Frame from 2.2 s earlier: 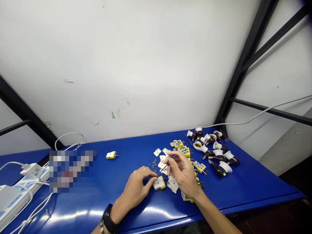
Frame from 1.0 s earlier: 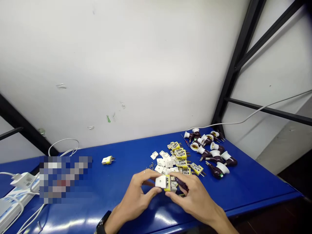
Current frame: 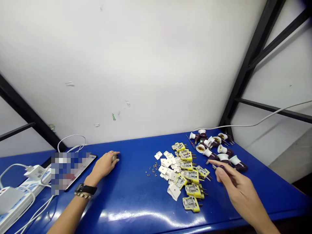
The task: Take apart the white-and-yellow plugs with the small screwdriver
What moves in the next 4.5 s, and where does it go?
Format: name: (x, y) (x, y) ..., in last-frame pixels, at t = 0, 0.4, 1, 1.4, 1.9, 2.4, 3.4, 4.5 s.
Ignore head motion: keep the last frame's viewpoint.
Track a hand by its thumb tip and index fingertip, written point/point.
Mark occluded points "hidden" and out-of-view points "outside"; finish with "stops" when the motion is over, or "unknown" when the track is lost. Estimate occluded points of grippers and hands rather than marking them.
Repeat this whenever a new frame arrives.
small screwdriver: (218, 169) (182, 173) (160, 178) (159, 177) (159, 176) (158, 177) (158, 174) (188, 170)
white-and-yellow plug: (114, 157) (141, 194) (155, 191) stops
left hand: (117, 158)/(120, 153) (152, 202)/(150, 183) (159, 194)/(159, 186) (154, 183)/(158, 190) (155, 184)/(159, 190) (156, 185)/(158, 187) (157, 183)/(156, 184) (154, 175)/(158, 174)
right hand: (217, 168)/(208, 162) (181, 166)/(174, 164) (156, 175)/(152, 174) (153, 175)/(147, 171) (153, 175)/(150, 175) (151, 171)/(145, 174) (149, 176)/(145, 168) (190, 162)/(185, 164)

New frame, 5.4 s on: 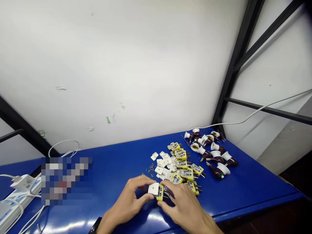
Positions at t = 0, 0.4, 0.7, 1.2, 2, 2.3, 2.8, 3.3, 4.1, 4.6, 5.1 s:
small screwdriver: (167, 190) (194, 166) (198, 169) (144, 205) (161, 205) (208, 174) (196, 165) hidden hidden hidden (171, 174)
white-and-yellow plug: (157, 191) (183, 164) (183, 165) (183, 165) (183, 165) (183, 165) hidden hidden hidden hidden hidden
white-and-yellow plug: hidden hidden hidden hidden hidden hidden (184, 162) (147, 195) stops
white plug cover: (154, 189) (159, 170) hidden hidden hidden hidden hidden hidden hidden hidden hidden
white plug cover: hidden hidden hidden hidden hidden hidden (162, 165) (143, 195) (147, 195) hidden hidden
left hand: (155, 193)/(158, 183) (163, 173)/(166, 162) (145, 182)/(147, 165) (136, 214)/(134, 187) (134, 193)/(136, 174) (154, 178)/(159, 165) (162, 169)/(165, 165) (143, 198)/(145, 191) (148, 199)/(149, 196) (149, 199)/(157, 198) (140, 174)/(146, 169)
right hand: (163, 201)/(160, 187) (188, 170)/(187, 161) (187, 167)/(185, 160) (140, 233)/(138, 226) (163, 207)/(157, 206) (209, 161)/(202, 154) (184, 166)/(185, 160) (151, 203)/(151, 191) (153, 201)/(152, 189) (154, 200)/(153, 192) (166, 172)/(160, 171)

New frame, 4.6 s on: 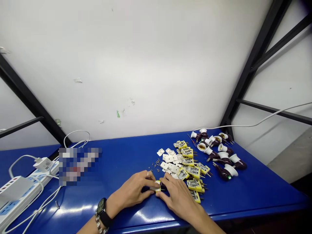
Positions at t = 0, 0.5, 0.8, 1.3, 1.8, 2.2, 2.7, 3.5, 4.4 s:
small screwdriver: hidden (179, 169) (182, 167) (175, 165) (175, 165) (170, 167) (159, 171) (160, 171) (156, 172)
tiny metal screw: hidden hidden (150, 166) (154, 166) (155, 166) (159, 178) hidden hidden hidden
left hand: (155, 191)/(163, 191) (147, 168)/(152, 164) (150, 165)/(152, 168) (154, 164)/(154, 162) (155, 165)/(156, 163) (158, 181)/(161, 179) (155, 184)/(159, 186) (156, 181)/(157, 187) (153, 180)/(155, 190)
right hand: (159, 193)/(158, 185) (174, 167)/(168, 165) (185, 160)/(181, 159) (184, 160)/(179, 160) (183, 161)/(179, 161) (170, 162)/(169, 166) (156, 171)/(155, 174) (150, 175)/(154, 174) (153, 174)/(148, 167)

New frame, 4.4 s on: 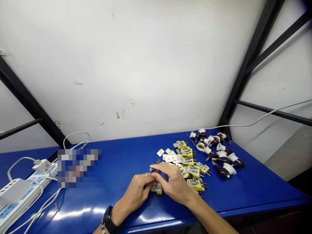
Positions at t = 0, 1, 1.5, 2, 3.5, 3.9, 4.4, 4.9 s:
small screwdriver: (156, 171) (157, 171) (156, 173) (176, 161) hidden hidden hidden (187, 167)
white-and-yellow plug: (157, 189) (157, 189) (157, 190) (153, 185) (119, 160) stops
white plug cover: hidden hidden hidden hidden (151, 177) (155, 185) hidden hidden
left hand: (154, 180)/(156, 189) (154, 181)/(157, 189) (153, 181)/(157, 188) (150, 189)/(154, 186) (151, 180)/(153, 174) (155, 188)/(158, 184) (155, 189)/(159, 187) (150, 169)/(153, 170)
right hand: (153, 173)/(149, 167) (153, 173)/(150, 168) (154, 175)/(151, 176) (174, 157)/(169, 153) (160, 194)/(159, 182) (160, 192)/(158, 182) (160, 192)/(159, 184) (183, 168)/(177, 164)

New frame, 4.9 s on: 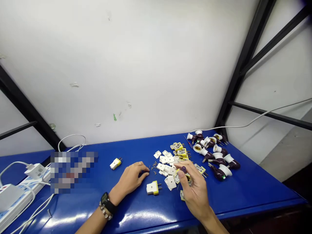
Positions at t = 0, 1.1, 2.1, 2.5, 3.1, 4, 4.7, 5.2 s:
small screwdriver: (182, 170) (171, 163) (158, 170) (154, 171) (154, 171) (154, 172) (168, 159) (190, 148)
white-and-yellow plug: (153, 188) (153, 188) (154, 189) (153, 190) (153, 189) (153, 190) (152, 188) (138, 181)
left hand: (147, 172)/(150, 173) (153, 172)/(154, 173) (156, 186)/(158, 186) (152, 182)/(155, 186) (151, 183)/(153, 187) (149, 182)/(153, 188) (153, 192)/(156, 188) (124, 172)/(129, 166)
right hand: (178, 170)/(173, 166) (179, 156)/(173, 157) (155, 166)/(155, 174) (150, 172)/(151, 179) (148, 173)/(150, 173) (149, 173)/(146, 173) (167, 157)/(164, 154) (184, 153)/(185, 147)

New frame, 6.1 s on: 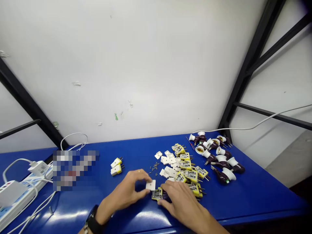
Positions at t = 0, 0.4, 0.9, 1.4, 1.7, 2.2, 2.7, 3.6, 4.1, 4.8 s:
small screwdriver: hidden hidden hidden (163, 188) (180, 174) (175, 167) (176, 165) (170, 164) stops
tiny metal screw: hidden hidden hidden hidden hidden hidden (148, 167) (154, 168) (154, 170) (153, 171)
left hand: (149, 190)/(152, 183) (149, 193)/(152, 191) (150, 195)/(154, 192) (150, 180)/(155, 180) (149, 166)/(153, 169) (147, 167)/(147, 170) (148, 166)/(148, 170) (153, 169)/(155, 171) (153, 171)/(155, 173) (152, 173)/(155, 174)
right hand: (161, 204)/(160, 192) (157, 200)/(155, 190) (157, 199)/(155, 188) (158, 197)/(154, 181) (174, 174)/(169, 170) (181, 157)/(175, 160) (181, 157)/(176, 160) (176, 157)/(171, 160) stops

